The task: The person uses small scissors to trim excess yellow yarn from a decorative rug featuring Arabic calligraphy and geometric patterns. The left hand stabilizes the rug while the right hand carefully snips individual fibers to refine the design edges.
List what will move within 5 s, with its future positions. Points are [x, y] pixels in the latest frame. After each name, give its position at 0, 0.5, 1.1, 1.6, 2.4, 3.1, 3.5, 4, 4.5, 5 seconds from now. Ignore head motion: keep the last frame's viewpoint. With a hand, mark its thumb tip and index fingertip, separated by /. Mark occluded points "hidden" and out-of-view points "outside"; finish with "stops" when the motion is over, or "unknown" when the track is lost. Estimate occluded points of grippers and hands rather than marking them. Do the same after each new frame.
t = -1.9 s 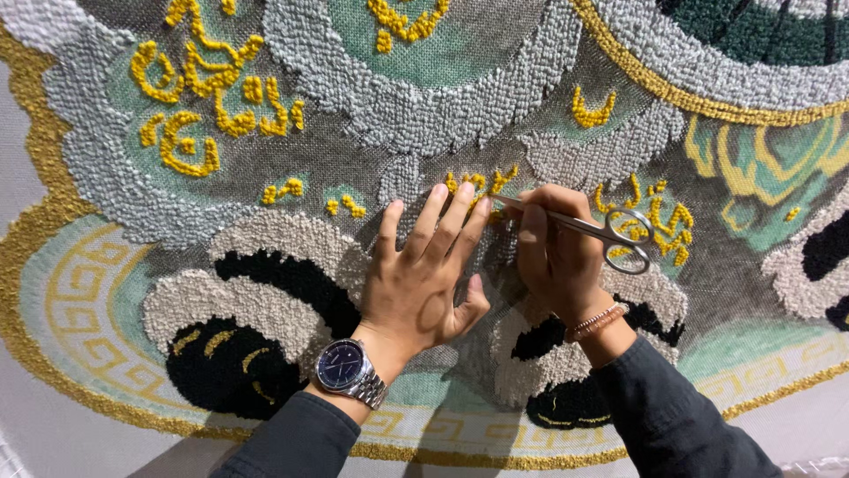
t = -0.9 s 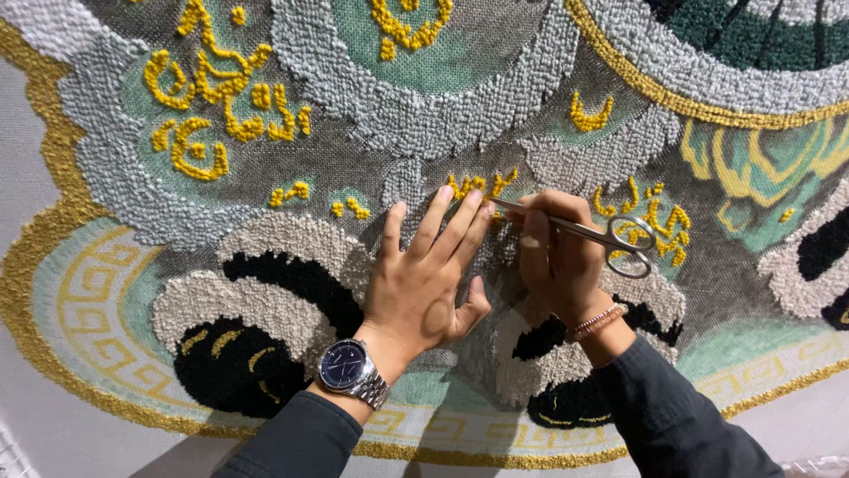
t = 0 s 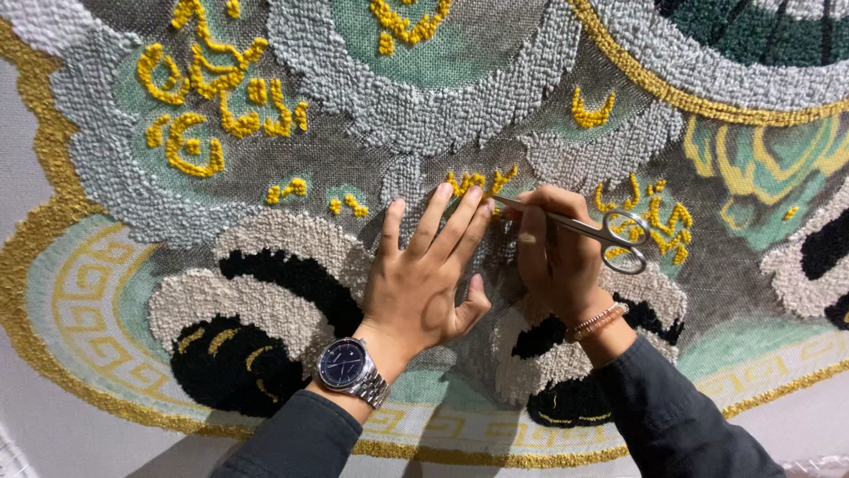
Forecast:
small silver scissors: [573, 223] [575, 224] [569, 224] [569, 225] [571, 229] [630, 236] [643, 243] [651, 243] [643, 243] [628, 257]
left hand: [473, 277]/[483, 204] [474, 276]/[482, 203] [473, 277]/[479, 204] [475, 278]/[485, 204] [477, 279]/[482, 206] [482, 279]/[501, 210] [505, 272]/[500, 200] [494, 290]/[476, 216] [467, 277]/[438, 214] [472, 269]/[447, 215]
right hand: [532, 211]/[533, 197] [532, 211]/[532, 198] [526, 213]/[528, 199] [527, 213]/[528, 201] [528, 215]/[530, 202] [589, 223]/[584, 211] [629, 236]/[616, 220] [631, 239]/[626, 224] [632, 239]/[621, 228] [627, 259]/[614, 248]

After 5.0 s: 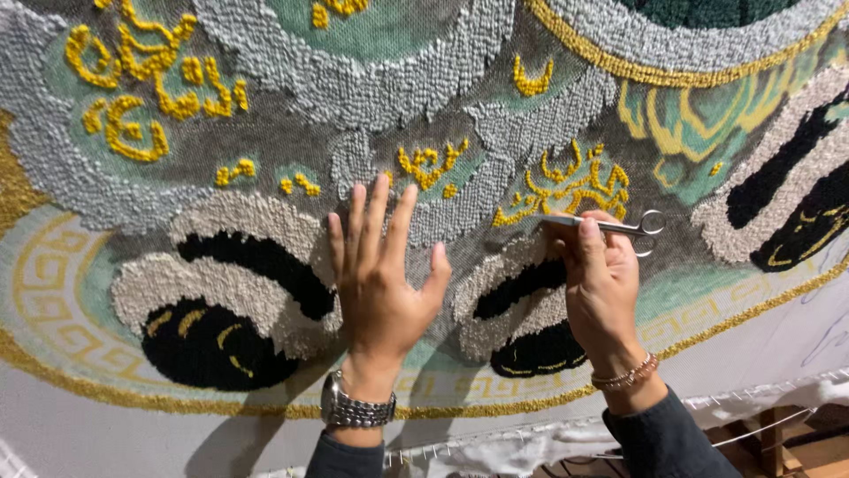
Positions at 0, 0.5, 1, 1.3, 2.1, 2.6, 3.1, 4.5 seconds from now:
small silver scissors: [594, 224] [527, 163] [498, 193] [495, 190] [495, 194] [482, 201] [479, 214] [496, 211]
left hand: [439, 243]/[410, 188] [449, 258]/[424, 188] [442, 246]/[417, 180] stops
right hand: [593, 226]/[581, 216] [498, 173]/[496, 160] [462, 197]/[464, 179] [456, 194]/[457, 173] [450, 191]/[448, 172] [444, 194]/[434, 172] [434, 195]/[429, 177] [448, 197]/[443, 180]

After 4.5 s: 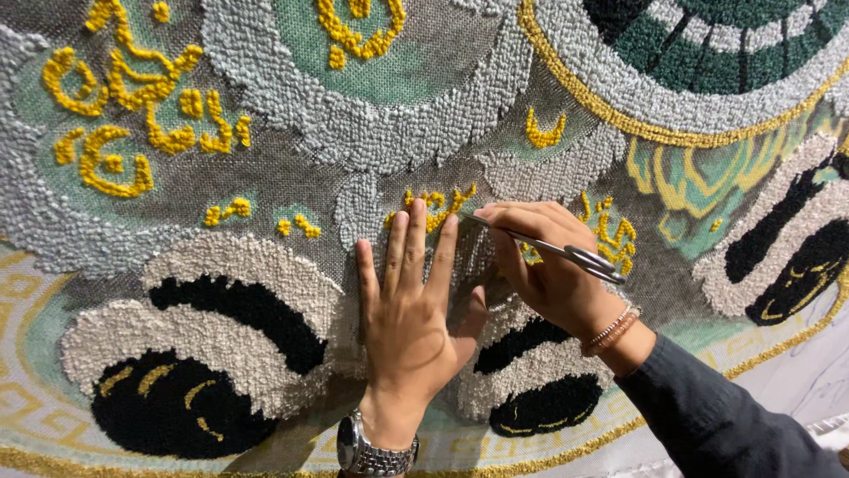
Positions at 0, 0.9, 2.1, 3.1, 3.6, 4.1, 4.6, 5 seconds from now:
small silver scissors: [547, 246] [540, 248] [523, 233] [532, 235] [539, 238] [529, 231] [537, 229] [542, 226]
right hand: [492, 234]/[493, 217] [490, 235]/[488, 216] [478, 221]/[478, 205] [482, 222]/[483, 207] [488, 229]/[490, 214] [482, 218]/[481, 199] [487, 221]/[490, 202] [490, 217]/[490, 201]

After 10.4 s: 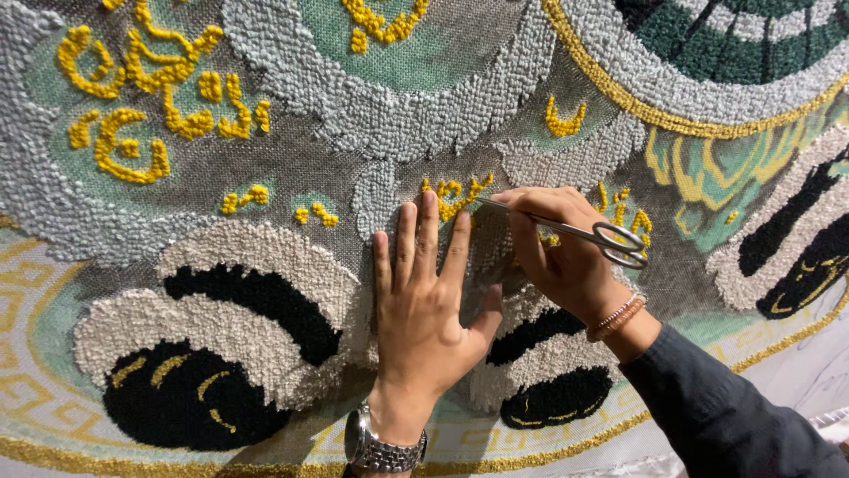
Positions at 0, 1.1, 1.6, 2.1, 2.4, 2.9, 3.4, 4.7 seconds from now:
small silver scissors: [566, 227] [565, 230] [564, 230] [556, 228] [593, 224] [600, 222] [587, 216] [589, 220]
left hand: [493, 288]/[461, 211] [496, 287]/[460, 211] [496, 288]/[459, 209] [495, 291]/[459, 212] [494, 283]/[462, 215] [487, 223]/[486, 169] [484, 222]/[489, 177] [487, 225]/[496, 181]
right hand: [516, 214]/[515, 203] [510, 214]/[510, 200] [509, 214]/[510, 202] [507, 215]/[507, 201] [543, 205]/[543, 194] [547, 206]/[547, 196] [534, 199]/[537, 190] [538, 204]/[544, 196]

